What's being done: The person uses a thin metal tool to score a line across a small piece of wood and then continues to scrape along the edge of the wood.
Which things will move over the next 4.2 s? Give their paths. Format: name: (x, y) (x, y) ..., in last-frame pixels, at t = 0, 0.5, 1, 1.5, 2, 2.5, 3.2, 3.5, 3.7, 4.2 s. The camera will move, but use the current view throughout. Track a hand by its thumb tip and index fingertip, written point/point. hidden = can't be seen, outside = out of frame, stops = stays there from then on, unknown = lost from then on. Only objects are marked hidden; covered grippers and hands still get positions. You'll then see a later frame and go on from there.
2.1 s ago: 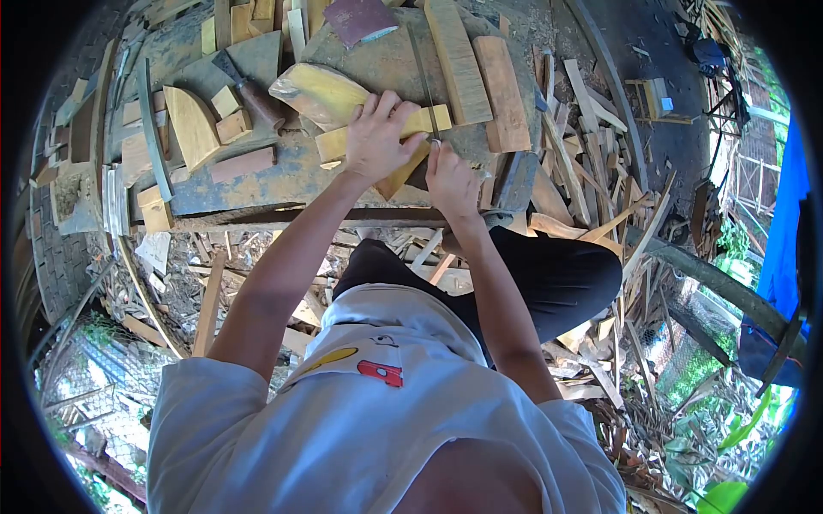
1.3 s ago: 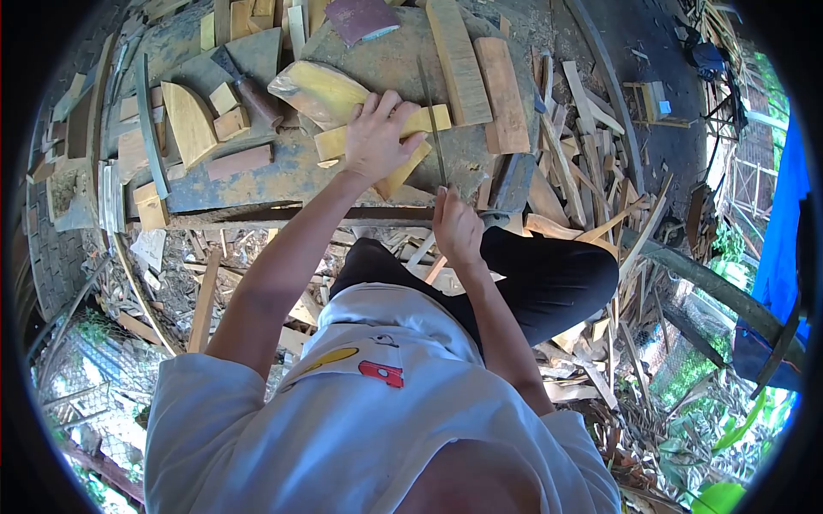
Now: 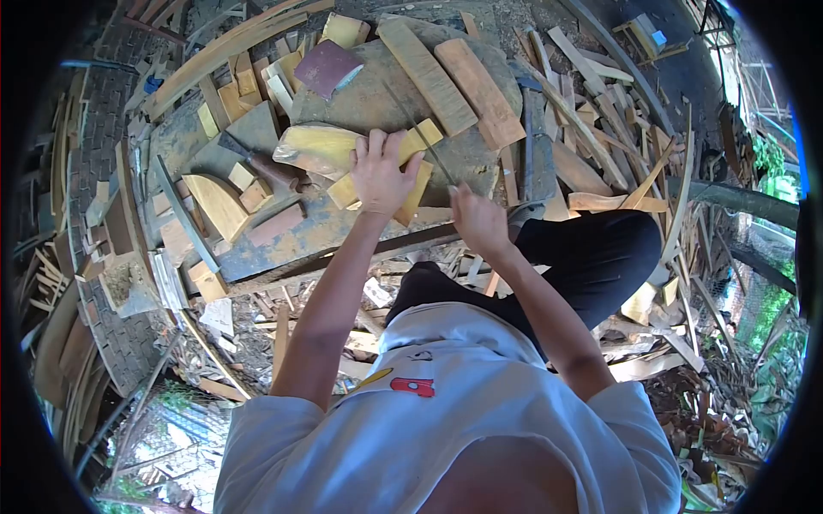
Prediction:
thin metal saw blade: (423, 140) (425, 145) (428, 147) (430, 149) (432, 153) (427, 147) (438, 156) (420, 129) (434, 149) (436, 156)

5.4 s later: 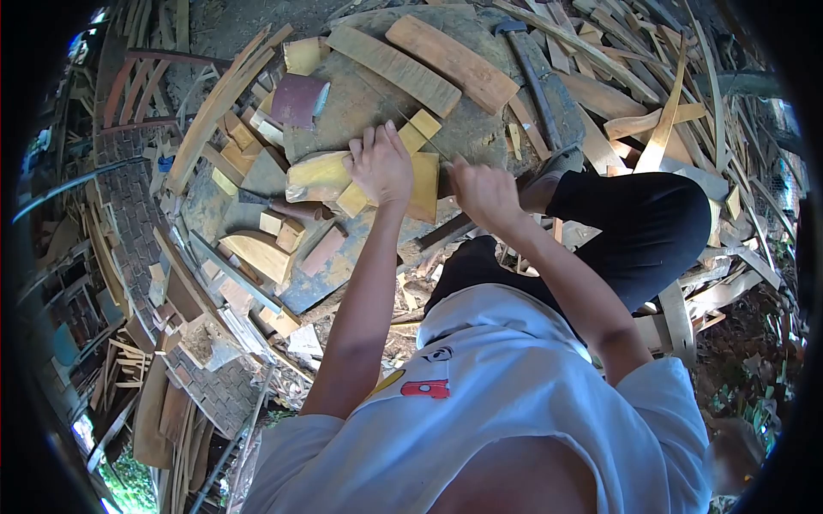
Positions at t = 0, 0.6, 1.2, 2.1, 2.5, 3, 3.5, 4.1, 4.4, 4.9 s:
thin metal saw blade: (411, 125) (429, 142) (410, 118) (392, 116) (410, 129) (411, 128) (401, 117) (399, 117) (427, 141) (413, 130)
right hand: (458, 178)/(465, 173) (464, 189)/(476, 182) (446, 164)/(451, 157) (435, 152)/(443, 144) (454, 173)/(460, 168) (451, 166)/(458, 159) (437, 158)/(447, 155) (442, 154)/(451, 153) (461, 182)/(467, 179) (456, 171)/(464, 168)

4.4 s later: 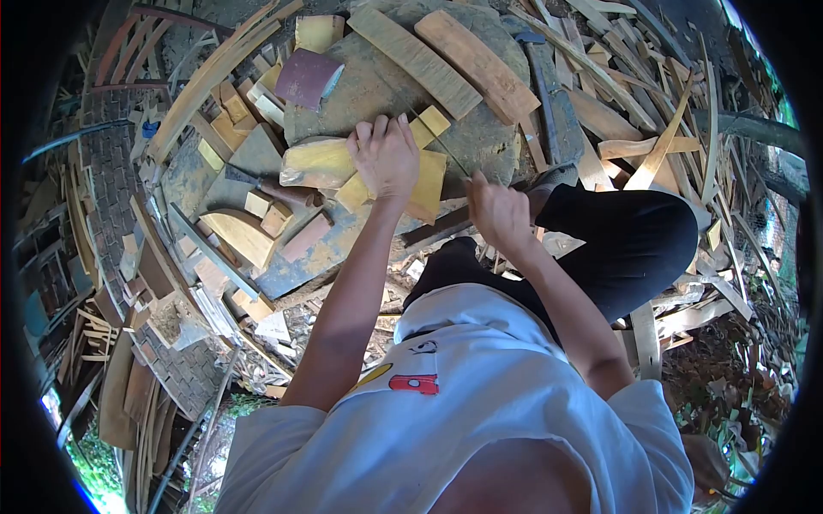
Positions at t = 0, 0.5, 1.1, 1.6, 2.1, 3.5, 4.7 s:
thin metal saw blade: (437, 140) (426, 127) (418, 114) (422, 122) (424, 129) (411, 105) (434, 132)
right hand: (465, 187)/(472, 184) (463, 176)/(471, 173) (450, 163)/(462, 164) (455, 172)/(459, 166) (456, 176)/(466, 172) (449, 162)/(463, 162) (467, 184)/(477, 179)

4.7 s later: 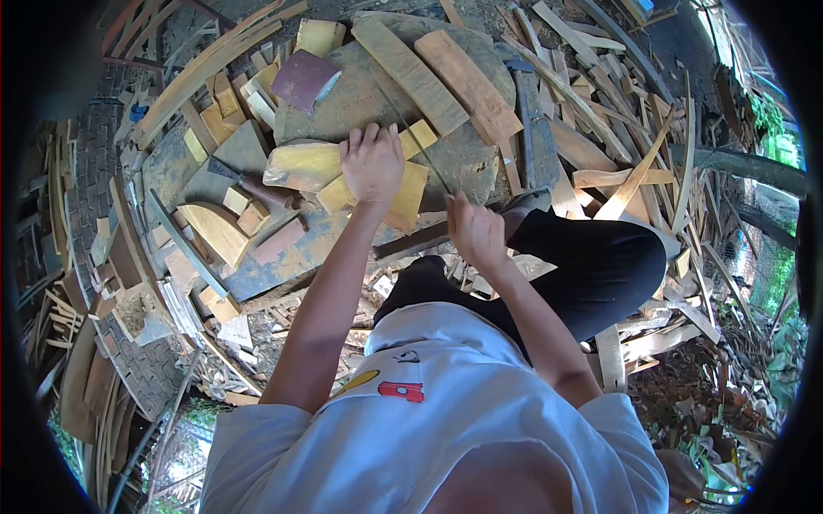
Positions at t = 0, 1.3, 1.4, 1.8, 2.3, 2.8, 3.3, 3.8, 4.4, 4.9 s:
thin metal saw blade: (419, 146) (424, 151) (418, 143) (423, 149) (423, 146) (422, 143) (423, 144) (419, 139) (399, 109) (400, 110)
right hand: (446, 199)/(455, 195) (449, 206)/(457, 201) (446, 200)/(454, 200) (447, 204)/(457, 200) (448, 200)/(456, 201) (447, 196)/(457, 192) (448, 195)/(457, 193) (444, 195)/(455, 191) (432, 173)/(442, 174) (430, 169)/(441, 173)

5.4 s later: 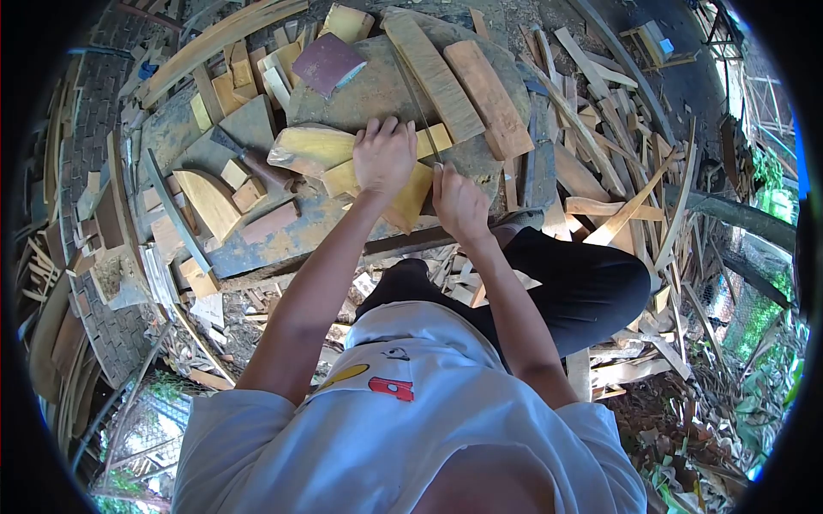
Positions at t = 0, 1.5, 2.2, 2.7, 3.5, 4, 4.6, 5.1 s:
thin metal saw blade: (419, 112) (418, 110) (437, 150) (438, 152) (421, 114) (423, 117) (434, 145) (435, 146)
right hand: (439, 176)/(449, 175) (439, 172)/(449, 178) (450, 206)/(459, 211) (452, 209)/(462, 212) (442, 177)/(450, 179) (443, 182)/(451, 184) (449, 202)/(459, 204) (448, 204)/(459, 198)

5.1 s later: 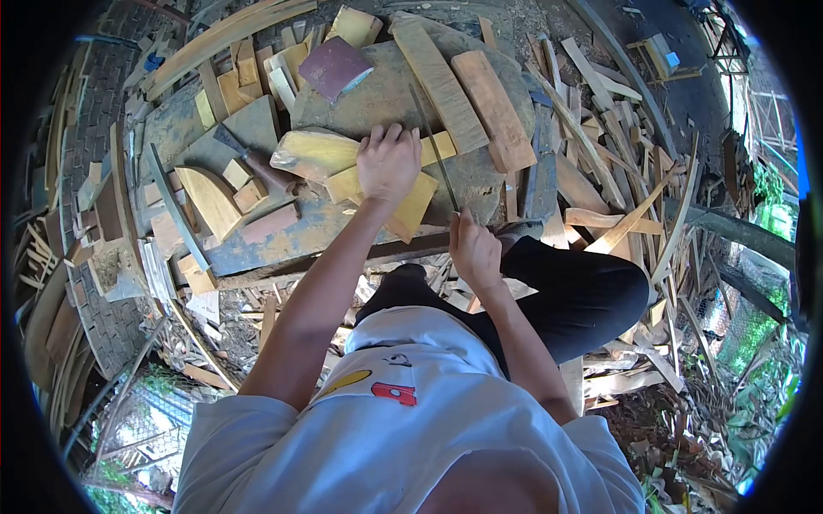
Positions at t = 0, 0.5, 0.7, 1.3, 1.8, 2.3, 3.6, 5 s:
thin metal saw blade: (438, 155) (441, 161) (429, 134) (423, 117) (423, 114) (423, 115) (422, 114) (432, 138)
right hand: (449, 214)/(460, 208) (455, 218)/(466, 211) (447, 196)/(457, 191) (445, 180)/(457, 173) (444, 175)/(455, 172) (444, 179)/(455, 176) (444, 179)/(453, 184) (450, 194)/(458, 195)

